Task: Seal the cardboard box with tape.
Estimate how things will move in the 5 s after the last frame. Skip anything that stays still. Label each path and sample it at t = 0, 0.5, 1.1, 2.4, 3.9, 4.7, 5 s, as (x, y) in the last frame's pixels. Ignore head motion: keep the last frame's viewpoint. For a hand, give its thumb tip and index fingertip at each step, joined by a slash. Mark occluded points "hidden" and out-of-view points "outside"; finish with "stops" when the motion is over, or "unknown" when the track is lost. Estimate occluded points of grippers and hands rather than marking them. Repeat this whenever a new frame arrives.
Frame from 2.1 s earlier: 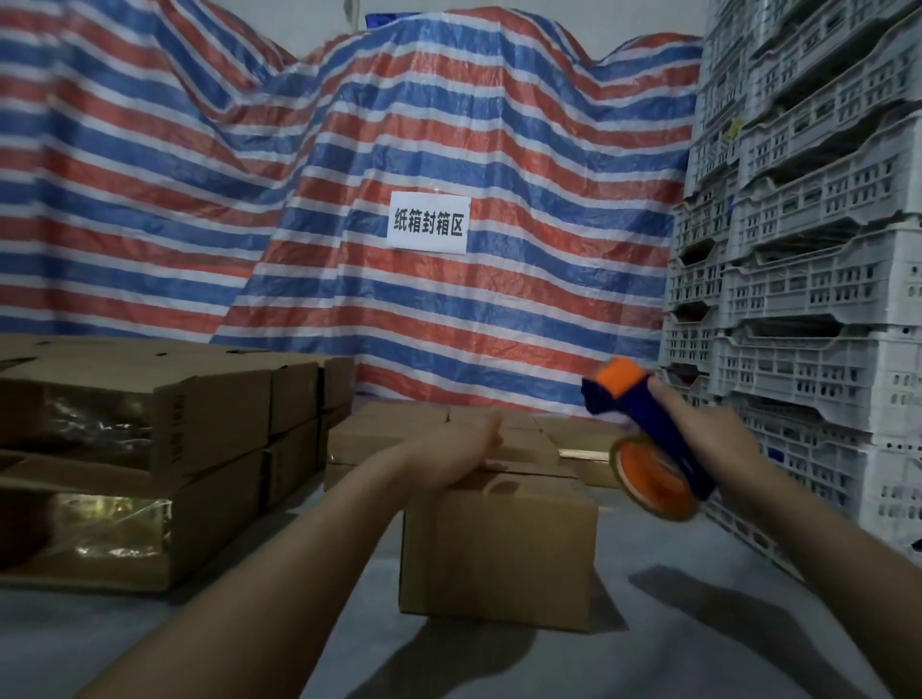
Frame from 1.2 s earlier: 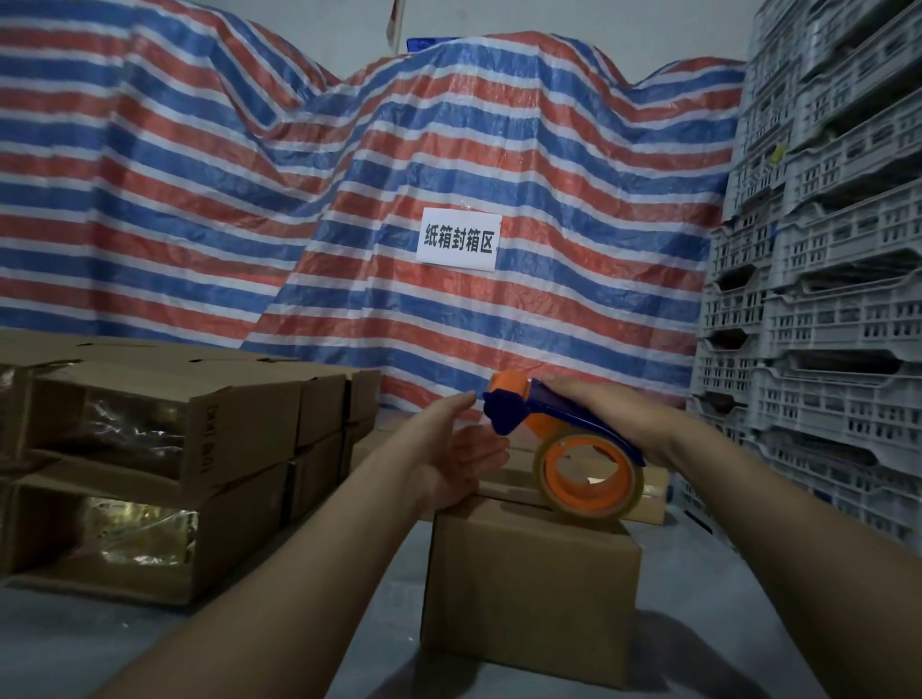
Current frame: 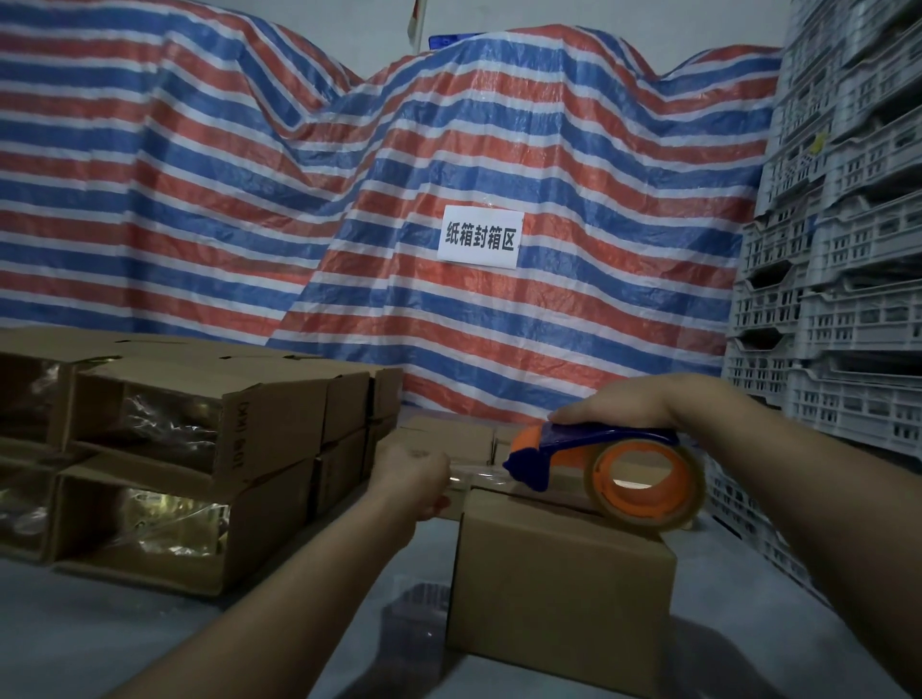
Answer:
orange and blue tape dispenser: (608, 468) (603, 476) (598, 477) (719, 513) (720, 539) (781, 673) (758, 635)
left hand: (434, 469)/(438, 465) (440, 504)/(439, 510) (435, 485)/(435, 502) (508, 472)/(491, 460) (696, 573)/(670, 531) (699, 596)/(668, 504) (675, 611)/(653, 479)
right hand: (546, 411)/(577, 441) (531, 421)/(563, 446) (530, 419)/(557, 442) (645, 450)/(693, 477) (690, 505)/(743, 487) (715, 518)/(728, 543) (639, 454)/(592, 470)

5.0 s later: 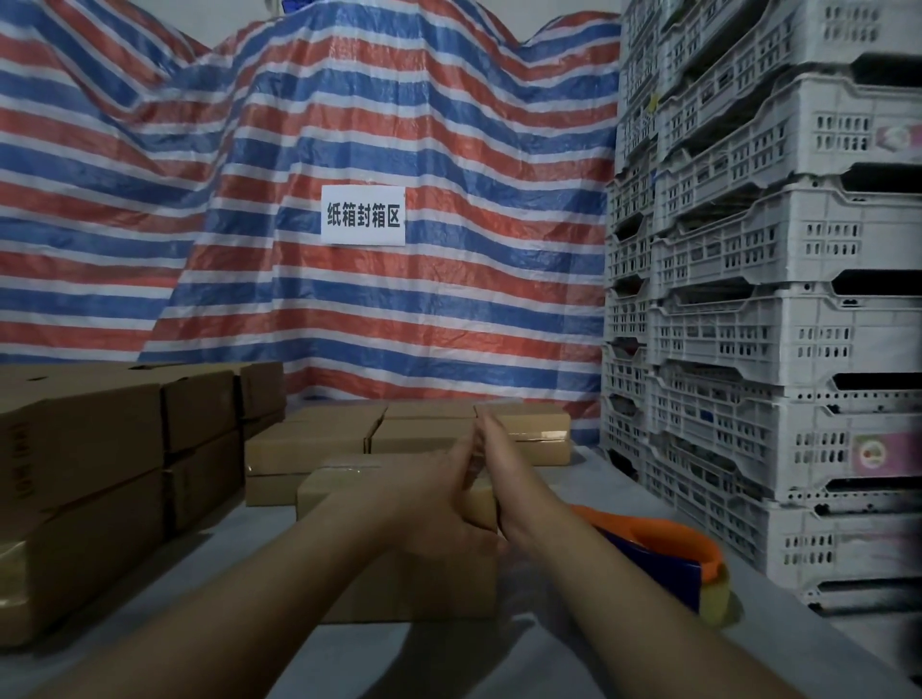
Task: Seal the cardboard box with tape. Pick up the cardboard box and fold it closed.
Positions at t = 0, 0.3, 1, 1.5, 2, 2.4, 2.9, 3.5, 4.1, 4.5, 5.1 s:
brown cardboard box: (401, 542) (399, 541) (445, 435) (569, 441) (563, 460) (549, 453) (545, 451) (499, 450) stops
brown cardboard box: (72, 444) (72, 444) (72, 444) (72, 444) (72, 444) (72, 444) (72, 444) (72, 444) (89, 435) (58, 449) (74, 446)
left hand: (503, 537)/(490, 425) (504, 490)/(495, 420) (392, 413)/(384, 410) (546, 430)/(533, 438) (546, 448)/(521, 433) (524, 443)/(499, 423) (520, 442)/(498, 432) (417, 401)/(423, 395) (0, 362)/outside outside outside
right hand: (476, 404)/(441, 427) (498, 426)/(456, 452) (495, 414)/(508, 400) (600, 406)/(598, 433) (579, 455)/(588, 425) (568, 444)/(579, 415) (561, 443)/(574, 413) (490, 393)/(498, 390) (83, 390)/(103, 397) outside/(6, 401) (2, 436)/outside

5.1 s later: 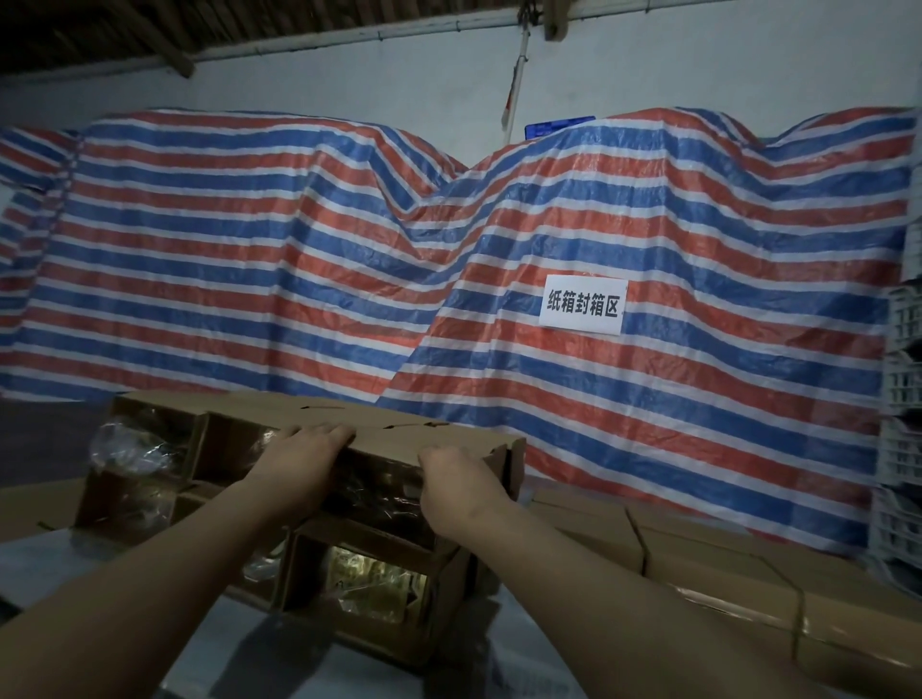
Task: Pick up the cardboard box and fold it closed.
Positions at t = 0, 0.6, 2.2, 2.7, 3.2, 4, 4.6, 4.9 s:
brown cardboard box: (392, 483) (475, 476) (664, 644) (674, 653) stops
left hand: (337, 468)/(360, 418) (448, 379)/(443, 389) unknown
right hand: (426, 485)/(421, 477) (556, 418)/(561, 437) (795, 581)/(777, 527) (824, 597)/(782, 536) (812, 571)/(805, 542) (811, 587)/(796, 550) (811, 583)/(798, 565) (812, 585)/(801, 561)

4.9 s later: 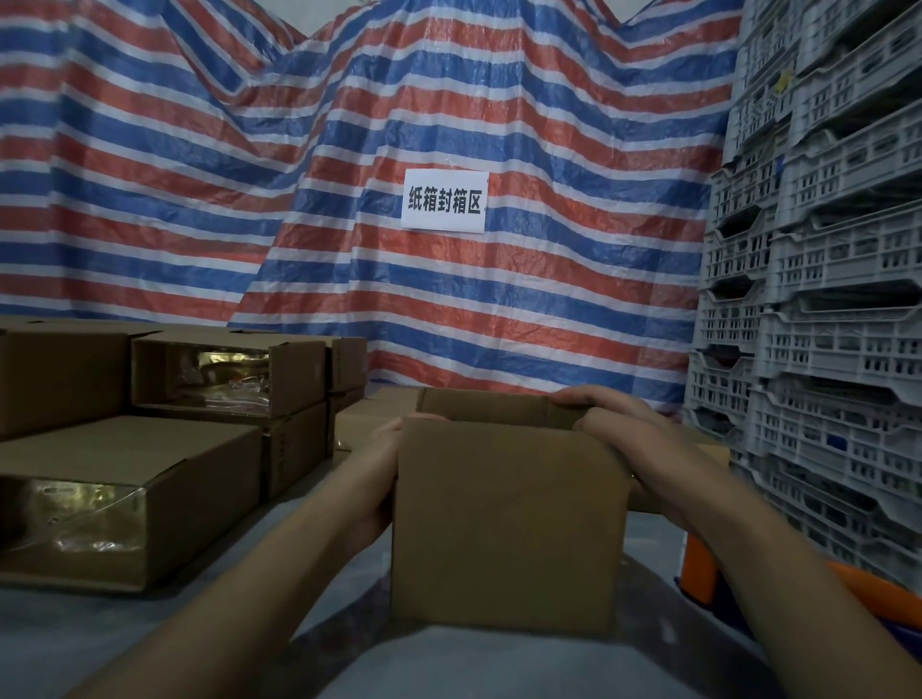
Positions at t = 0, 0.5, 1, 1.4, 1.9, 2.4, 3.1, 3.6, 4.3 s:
brown cardboard box: (507, 515) (508, 512) (505, 511) (505, 515) (519, 524) (516, 532) (516, 539) (516, 538) (525, 572)
left hand: (444, 427)/(458, 435) (440, 419)/(454, 416) (442, 417)/(461, 429) (439, 429)/(461, 444) (442, 407)/(474, 422) (444, 440)/(453, 443) (443, 435)/(443, 455) (454, 419)/(457, 432) (591, 528)/(567, 453)
right hand: (562, 415)/(542, 390) (596, 386)/(575, 378) (559, 442)/(564, 466) (558, 434)/(554, 450) (569, 439)/(564, 454) (569, 452)/(552, 432) (569, 456)/(552, 442) (565, 460)/(558, 457) (582, 474)/(568, 469)

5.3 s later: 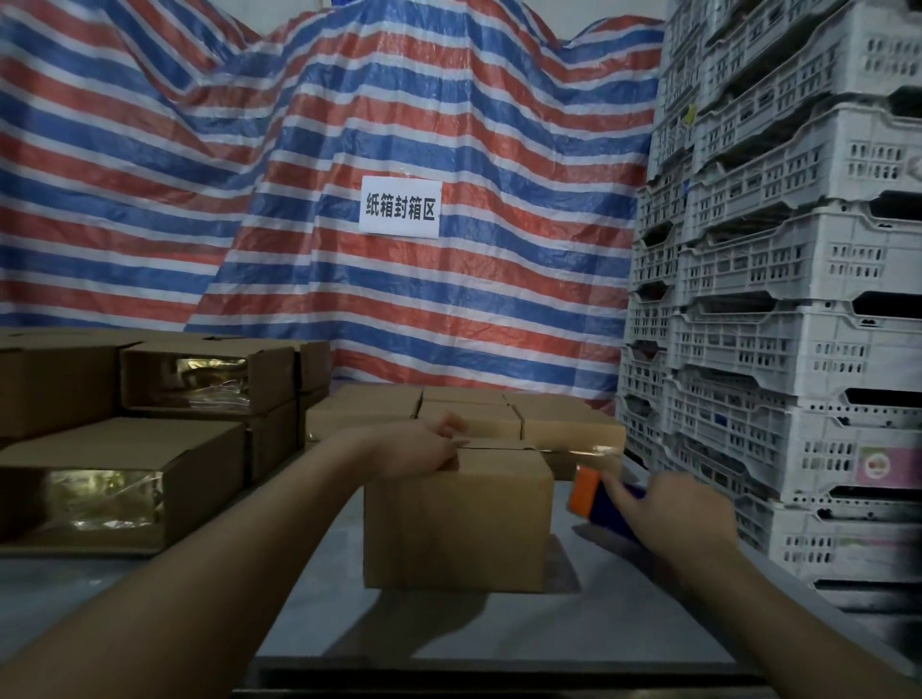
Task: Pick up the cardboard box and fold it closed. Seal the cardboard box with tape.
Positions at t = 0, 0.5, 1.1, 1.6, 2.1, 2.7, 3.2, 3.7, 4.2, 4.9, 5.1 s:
orange and blue tape dispenser: (627, 507) (522, 384) (513, 392) (506, 395) (539, 406) (513, 413) (507, 416) stops
left hand: (463, 444)/(471, 428) (451, 402)/(459, 428) (429, 363)/(444, 386) (428, 388)/(434, 392) (377, 393)/(389, 401) (345, 417)/(354, 428) (347, 445)/(353, 455) (367, 467)/(357, 469) (384, 475)/(376, 490) (398, 436)/(387, 459) (396, 431)/(384, 452)
right hand: (601, 467)/(650, 510) (504, 317)/(499, 355) (480, 329)/(484, 372) (468, 333)/(476, 374) (488, 353)/(515, 389) (452, 367)/(481, 391) (442, 378)/(475, 394) (440, 378)/(471, 393) (441, 378)/(469, 396) (440, 383)/(471, 394) (446, 378)/(482, 394)

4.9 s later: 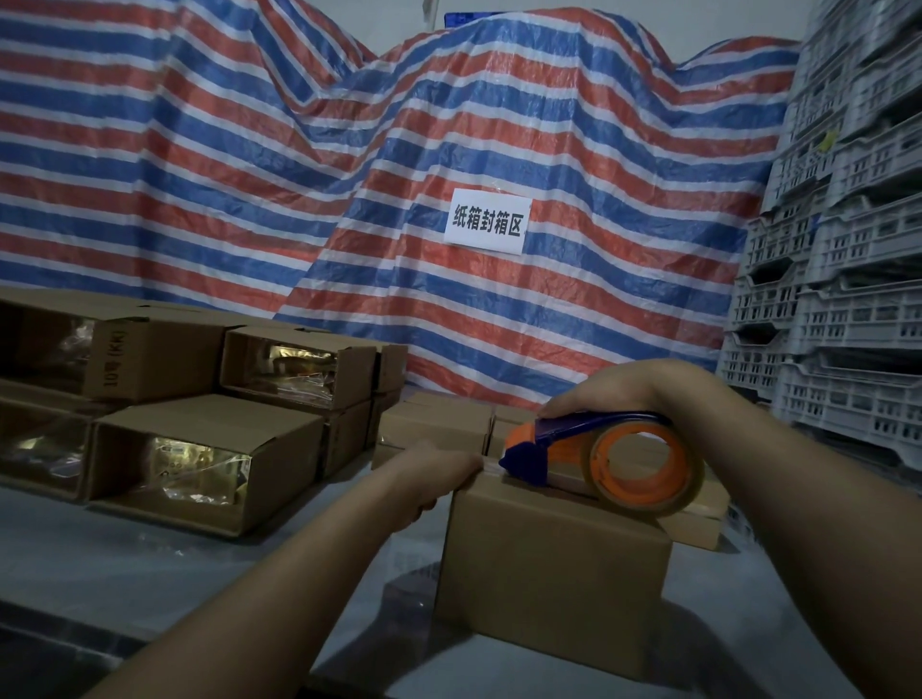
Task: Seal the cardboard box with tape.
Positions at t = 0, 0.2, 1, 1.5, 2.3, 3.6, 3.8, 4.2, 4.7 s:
orange and blue tape dispenser: (608, 458) (615, 455) (751, 493) (806, 537) (913, 563) (864, 640) (910, 648) stops
left hand: (479, 457)/(463, 479) (478, 451)/(461, 470) (599, 500)/(572, 482) (603, 532)/(568, 482) (681, 553)/(642, 496) (689, 554)/(662, 497) (691, 556)/(665, 503) (675, 587)/(651, 518) (666, 524)/(652, 425)
right hand: (532, 406)/(562, 422) (539, 401)/(575, 424) (626, 435)/(673, 460) (677, 462)/(719, 497) (755, 470)/(776, 517) (701, 481)/(723, 526) (661, 419)/(628, 426) (665, 456)/(620, 451) (671, 517)/(631, 515)

